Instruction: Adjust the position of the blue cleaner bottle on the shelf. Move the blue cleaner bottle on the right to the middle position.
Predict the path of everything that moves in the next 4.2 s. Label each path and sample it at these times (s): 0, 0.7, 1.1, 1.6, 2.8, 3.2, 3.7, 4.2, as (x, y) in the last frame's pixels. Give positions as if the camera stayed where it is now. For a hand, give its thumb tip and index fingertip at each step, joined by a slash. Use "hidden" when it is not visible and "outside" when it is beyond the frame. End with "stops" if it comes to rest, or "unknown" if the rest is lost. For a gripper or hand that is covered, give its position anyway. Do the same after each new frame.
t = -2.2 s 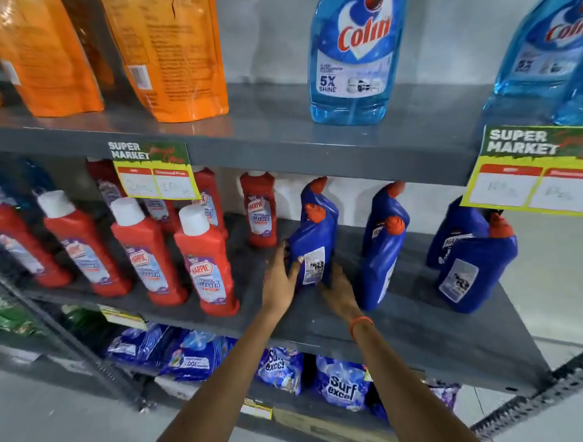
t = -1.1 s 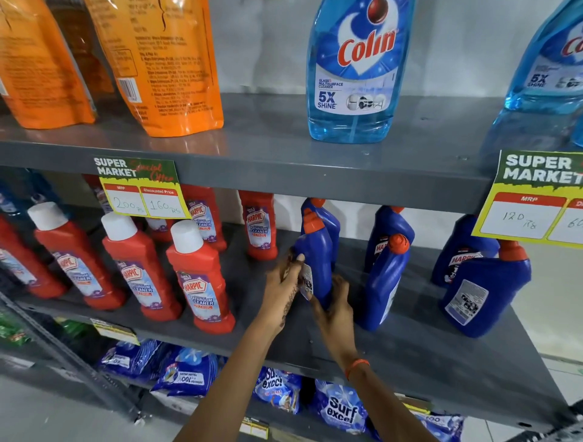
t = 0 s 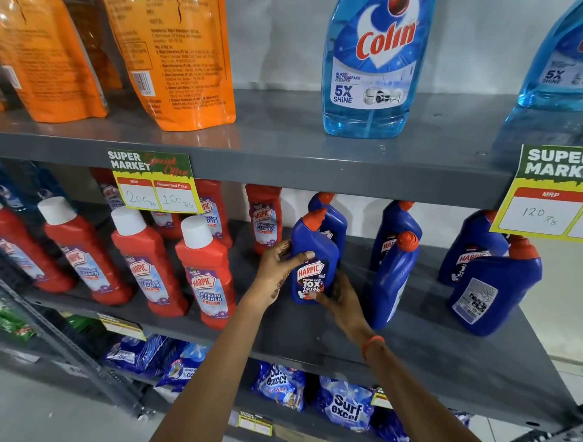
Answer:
blue Harpic cleaner bottle: (314, 262) (302, 262) stops
left hand: (313, 255)/(309, 242) (297, 257)/(294, 236) (301, 258)/(284, 236) (403, 287)/(375, 257) (395, 276)/(390, 254) (383, 275)/(381, 249) (421, 263)/(392, 225) (498, 292)/(492, 252)
right hand: (310, 294)/(323, 270) (302, 295)/(316, 276) (298, 295)/(316, 274) (404, 303)/(406, 288) (383, 312)/(397, 278) (372, 309)/(388, 283) (478, 288)/(505, 278) (480, 320)/(492, 309)

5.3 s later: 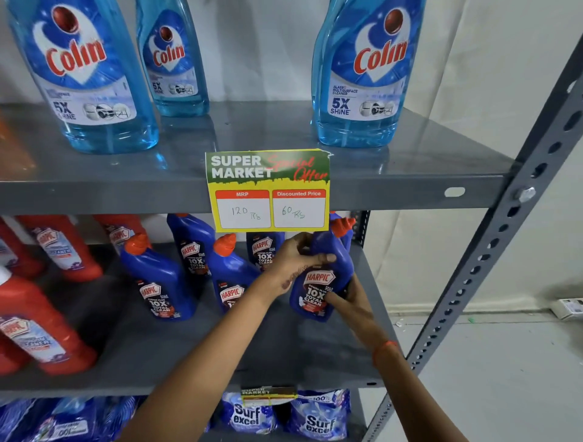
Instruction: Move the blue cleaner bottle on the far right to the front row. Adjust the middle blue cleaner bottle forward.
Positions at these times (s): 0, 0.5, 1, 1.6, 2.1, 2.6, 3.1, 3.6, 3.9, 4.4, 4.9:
blue Harpic cleaner bottle: (233, 278) (233, 278) (233, 278) (233, 278) (233, 278) (233, 278) (236, 281) (256, 304) (260, 317) (261, 317) (257, 324)
blue Harpic cleaner bottle: (322, 274) (318, 277) (330, 279) (356, 314) (358, 323) stops
left hand: (333, 258)/(323, 243) (313, 271)/(308, 259) (323, 311)/(322, 294) (347, 354)/(340, 332) (348, 363)/(339, 339) (318, 355)/(303, 326) (237, 315)/(231, 297) (249, 342)/(242, 322) (251, 358)/(243, 336) (253, 360)/(243, 335) (151, 307)/(125, 288)
right hand: (325, 294)/(333, 269) (327, 293)/(331, 269) (340, 308)/(341, 291) (373, 351)/(366, 333) (369, 356)/(367, 337) (352, 376)/(365, 357) (246, 319)/(264, 291) (264, 345)/(278, 316) (265, 362)/(278, 330) (266, 360)/(279, 331) (170, 315)/(168, 288)

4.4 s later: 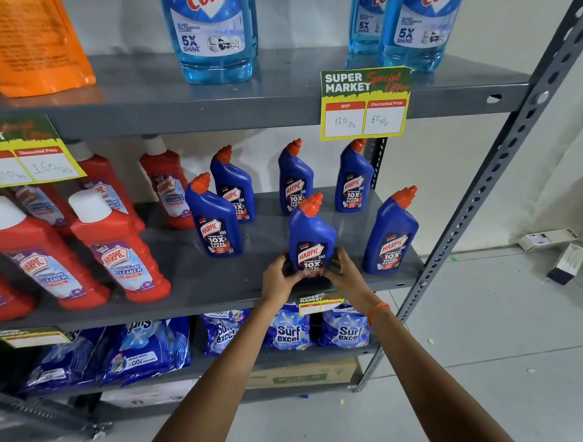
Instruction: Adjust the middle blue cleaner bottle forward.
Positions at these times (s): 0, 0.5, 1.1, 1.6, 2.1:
blue Harpic cleaner bottle: (214, 221) (214, 216) (227, 227) (233, 245) (232, 248)
left hand: (310, 273)/(295, 257) (225, 233)/(198, 221) (221, 246)/(216, 236) (228, 267)/(221, 259) (226, 271)/(219, 262)
right hand: (321, 271)/(326, 250) (253, 232)/(250, 209) (238, 251)/(241, 234) (243, 272)/(246, 253) (242, 276)/(247, 256)

